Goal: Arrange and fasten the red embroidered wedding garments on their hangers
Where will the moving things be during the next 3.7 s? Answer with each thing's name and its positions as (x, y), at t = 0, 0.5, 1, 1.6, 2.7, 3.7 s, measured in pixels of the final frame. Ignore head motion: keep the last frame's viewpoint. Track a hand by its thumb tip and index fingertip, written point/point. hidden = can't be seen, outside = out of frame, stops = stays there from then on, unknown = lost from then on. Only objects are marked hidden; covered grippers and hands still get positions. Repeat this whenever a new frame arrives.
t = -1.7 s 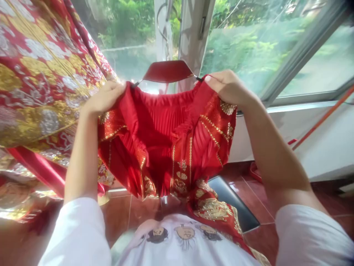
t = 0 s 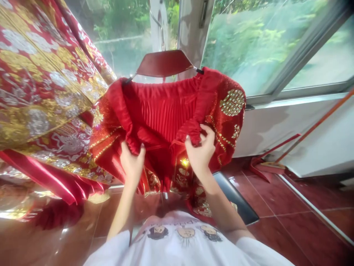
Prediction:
red pleated skirt with gold embroidery: (167, 129) (162, 131) (169, 140) (163, 139) (168, 134) (159, 138)
left hand: (143, 149)/(133, 147) (172, 129)/(168, 125) (210, 73)/(193, 80) (206, 71)/(195, 80) (203, 64)/(199, 70) (204, 73)/(213, 76)
right hand: (189, 140)/(201, 129) (186, 140)/(185, 134) (238, 112)/(245, 100) (237, 54)/(240, 58) (235, 79)/(244, 92) (231, 98)/(231, 103)

